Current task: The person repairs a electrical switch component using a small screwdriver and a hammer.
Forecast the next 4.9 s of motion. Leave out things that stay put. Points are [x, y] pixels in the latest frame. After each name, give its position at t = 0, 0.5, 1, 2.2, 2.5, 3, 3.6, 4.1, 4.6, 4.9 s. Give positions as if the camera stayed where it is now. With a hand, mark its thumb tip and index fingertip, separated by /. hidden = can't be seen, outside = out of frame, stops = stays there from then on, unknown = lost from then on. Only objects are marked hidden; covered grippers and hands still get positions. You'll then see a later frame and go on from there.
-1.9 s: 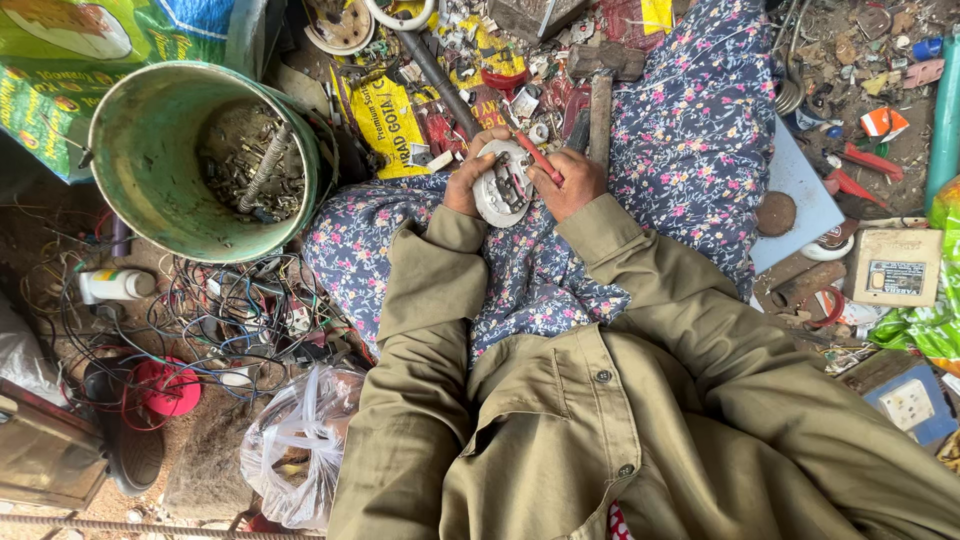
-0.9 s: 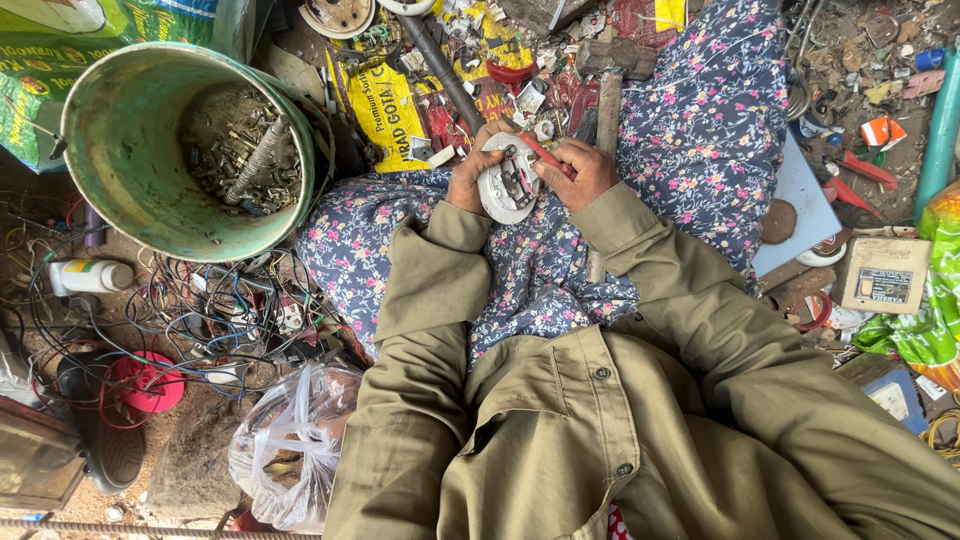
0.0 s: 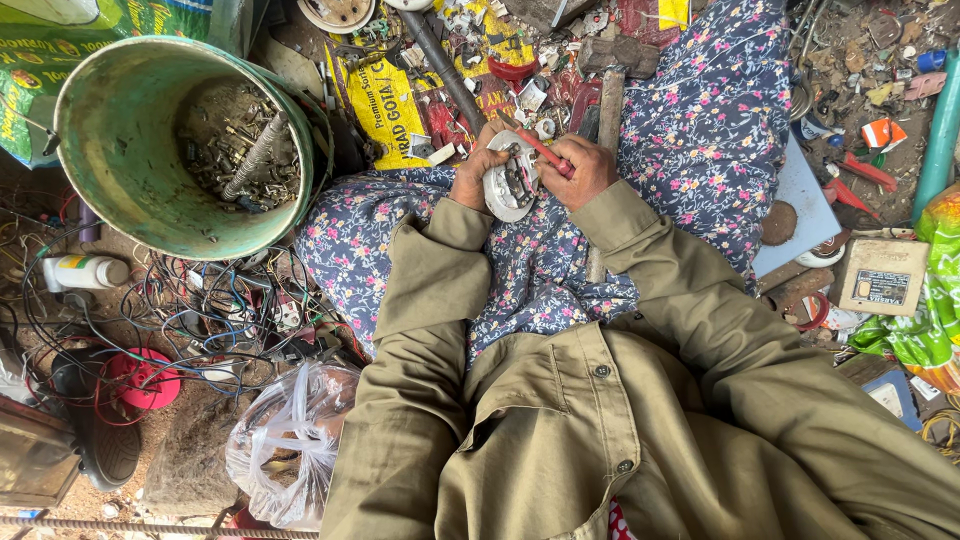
round white electrical switch: [510, 177] [510, 175] [506, 173] [476, 137] [431, 118] [446, 124] [464, 128] [495, 142] [504, 146] [507, 150]
red-handled screwdriver: [540, 147] [540, 146] [542, 152] [595, 145] [553, 252] stops
left hand: [503, 154]/[515, 130] [495, 155]/[507, 128] [493, 150]/[508, 119] [443, 120]/[460, 100] [398, 118]/[404, 96] [453, 127]/[447, 118] [434, 103]/[447, 94] [473, 116]/[480, 112] [496, 140]/[504, 112] [502, 151]/[508, 112]
right hand: [538, 166]/[549, 163] [541, 162]/[552, 158] [535, 166]/[552, 164] [589, 166]/[582, 160] [562, 212]/[566, 217] [537, 168]/[539, 144] [570, 166]/[577, 160] [539, 156]/[544, 144] [532, 145]/[539, 130] [540, 142]/[545, 132]

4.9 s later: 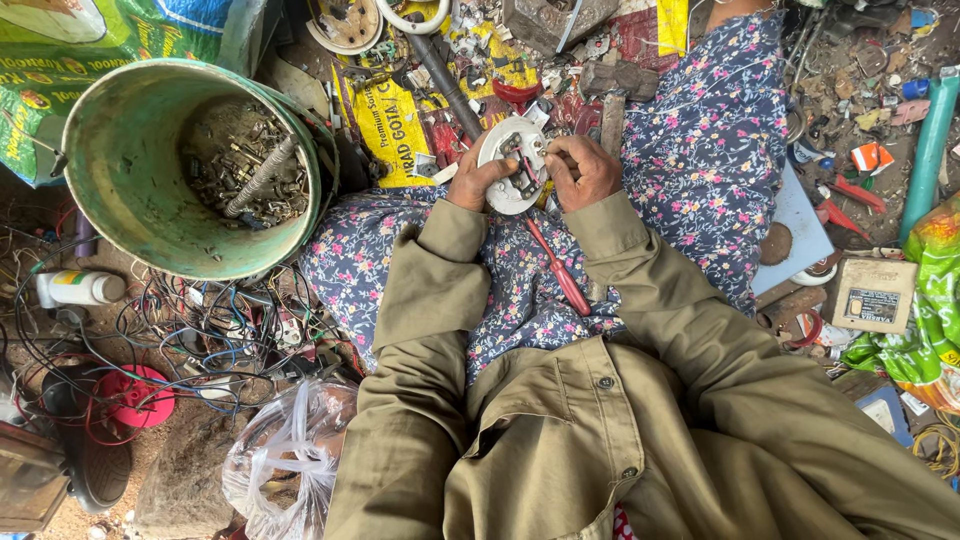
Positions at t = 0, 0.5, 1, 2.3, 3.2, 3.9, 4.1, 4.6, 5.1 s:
round white electrical switch: [513, 165] [514, 165] [512, 165] [500, 194] [520, 234] [489, 262] [486, 260] [486, 261] [480, 255]
red-handled screwdriver: [557, 266] [557, 266] [557, 266] [557, 266] [557, 266] [562, 238] [574, 248] [567, 270] [553, 261]
left hand: [509, 166]/[515, 128] [509, 163]/[515, 131] [500, 152]/[512, 131] [465, 176]/[498, 152] [492, 209]/[511, 191] [469, 212]/[483, 230] [466, 212]/[480, 231] [467, 198]/[482, 215] [465, 198]/[478, 216]
right hand: [547, 158]/[552, 148] [548, 156]/[551, 148] [548, 157]/[552, 146] [545, 179]/[542, 170] [563, 210]/[571, 199] [579, 273]/[578, 256] [594, 275]/[584, 258] [609, 293]/[589, 275] [595, 281]/[575, 268]

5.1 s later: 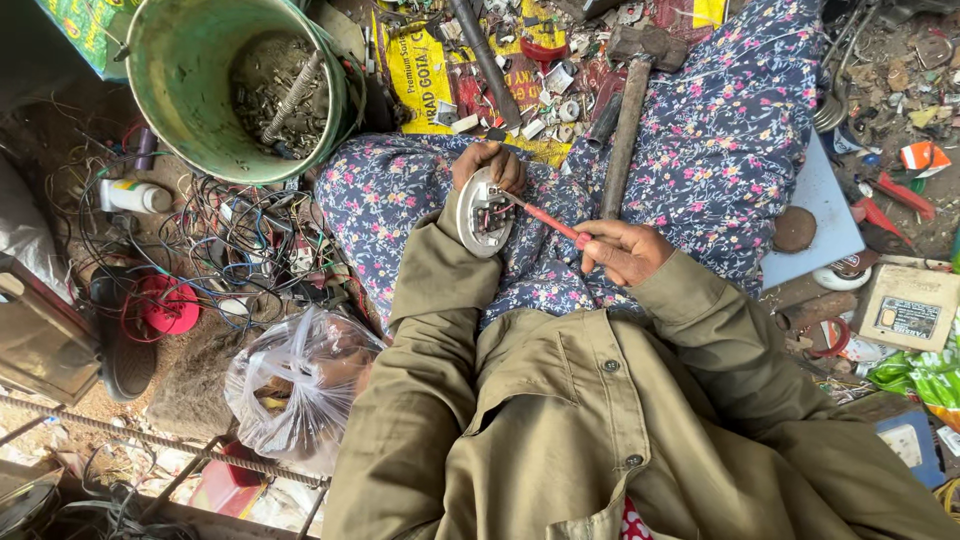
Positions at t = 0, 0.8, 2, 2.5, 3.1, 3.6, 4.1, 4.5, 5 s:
round white electrical switch: [485, 213] [487, 213] [489, 213] [490, 210] [487, 215] [504, 225] [506, 226] [487, 210] [475, 208]
red-handled screwdriver: [555, 225] [557, 211] [554, 207] [550, 198] [568, 203] [524, 187] [562, 198] [543, 213] [584, 186]
left hand: [477, 153]/[487, 173] [484, 152]/[492, 174] [490, 156]/[495, 180] [492, 155]/[496, 180] [496, 156]/[499, 183] [502, 160]/[503, 186] [506, 166]/[506, 194] [480, 154]/[483, 181] [475, 153]/[481, 171]
right hand: [592, 246]/[576, 233] [598, 240]/[583, 220] [597, 232]/[591, 201] [590, 228]/[584, 206] [601, 224]/[611, 216] [521, 209]/[538, 195] [549, 192]/[555, 189] [551, 244]/[564, 228] [568, 226]/[582, 205]

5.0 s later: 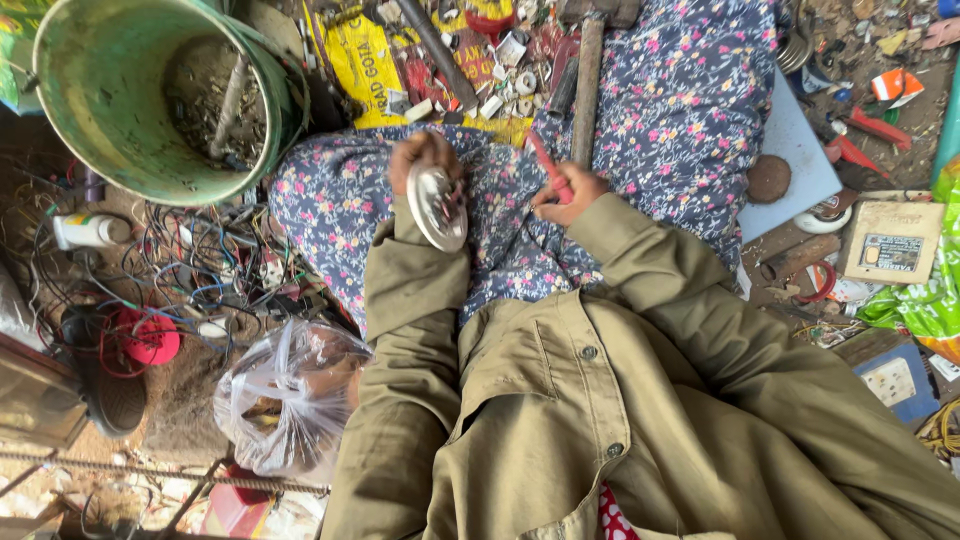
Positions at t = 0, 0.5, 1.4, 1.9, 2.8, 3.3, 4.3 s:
round white electrical switch: [437, 207] [499, 217] [412, 96] stops
red-handled screwdriver: [547, 165] [522, 100] [501, 97] stops
hammer: [590, 67] [590, 67] [590, 67] [607, 52] outside outside outside
left hand: [431, 147]/[440, 165] [500, 153]/[505, 155] outside outside [405, 14]/outside [412, 5]/outside [420, 17]/outside
right hand: [536, 209]/[548, 185] [513, 145]/[532, 124] outside [577, 89]/[598, 88] [560, 22]/outside outside [553, 4]/outside

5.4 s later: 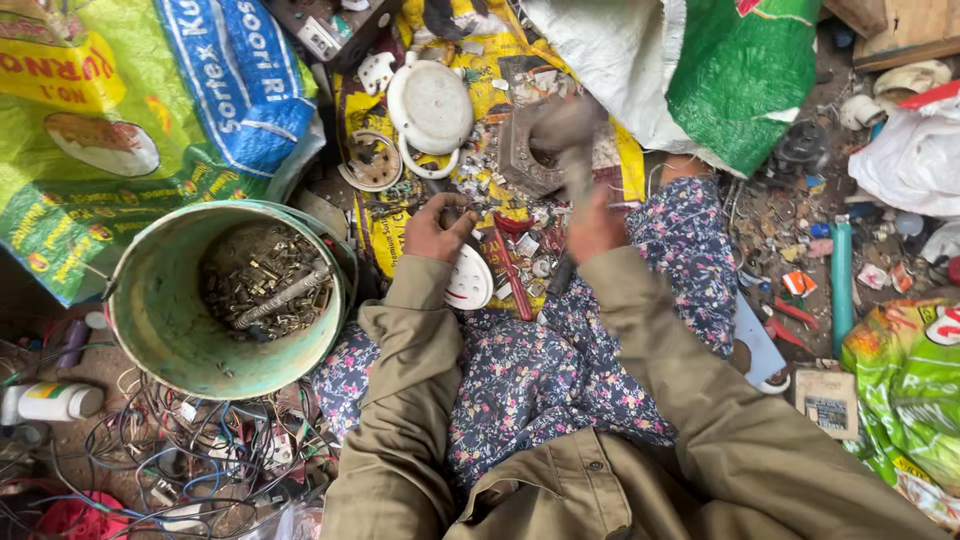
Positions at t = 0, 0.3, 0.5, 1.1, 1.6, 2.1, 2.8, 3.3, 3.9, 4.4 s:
hammer: [574, 165] [568, 166] [594, 148] [616, 119] [571, 167] [551, 184] [562, 305] [574, 300] [557, 305] [557, 305]
left hand: [471, 220]/[463, 210] [478, 223]/[468, 214] [486, 233]/[469, 228] [479, 232]/[470, 228] [477, 234]/[470, 230] [477, 235]/[468, 227] [525, 168]/[528, 157] [469, 197]/[473, 200] [469, 223]/[475, 219] [483, 216]/[488, 210]
right hand: [574, 209]/[595, 197] [571, 217]/[590, 194] [581, 212]/[608, 185] [601, 188]/[637, 146] [573, 212]/[588, 183] [561, 235]/[575, 205] [554, 342]/[553, 318] [570, 284]/[572, 273] [524, 208]/[526, 211] [518, 206]/[519, 205]

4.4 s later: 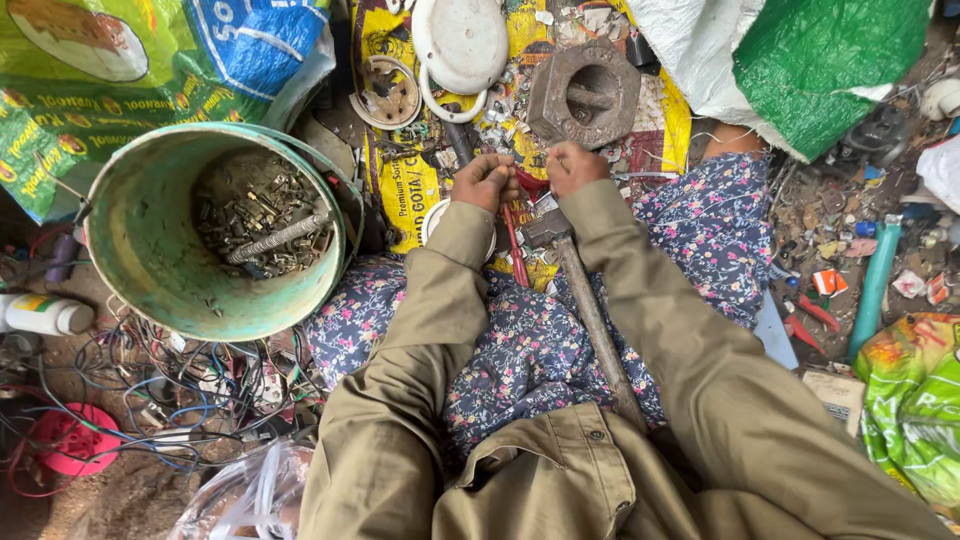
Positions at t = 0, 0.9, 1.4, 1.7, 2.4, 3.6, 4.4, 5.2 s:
left hand: [506, 165]/[512, 158] [547, 179]/[552, 171] [546, 180]/[550, 177] [544, 183]/[553, 172] [547, 178]/[557, 171] [555, 185]/[558, 173] [555, 183]/[560, 189] [560, 197]/[563, 193]
right hand: [548, 158]/[549, 157] [557, 177]/[552, 185] [555, 181]/[561, 174] [555, 179]/[564, 171] [550, 182]/[560, 174] [589, 167]/[582, 158] [567, 182]/[569, 174] [571, 185]/[567, 176]

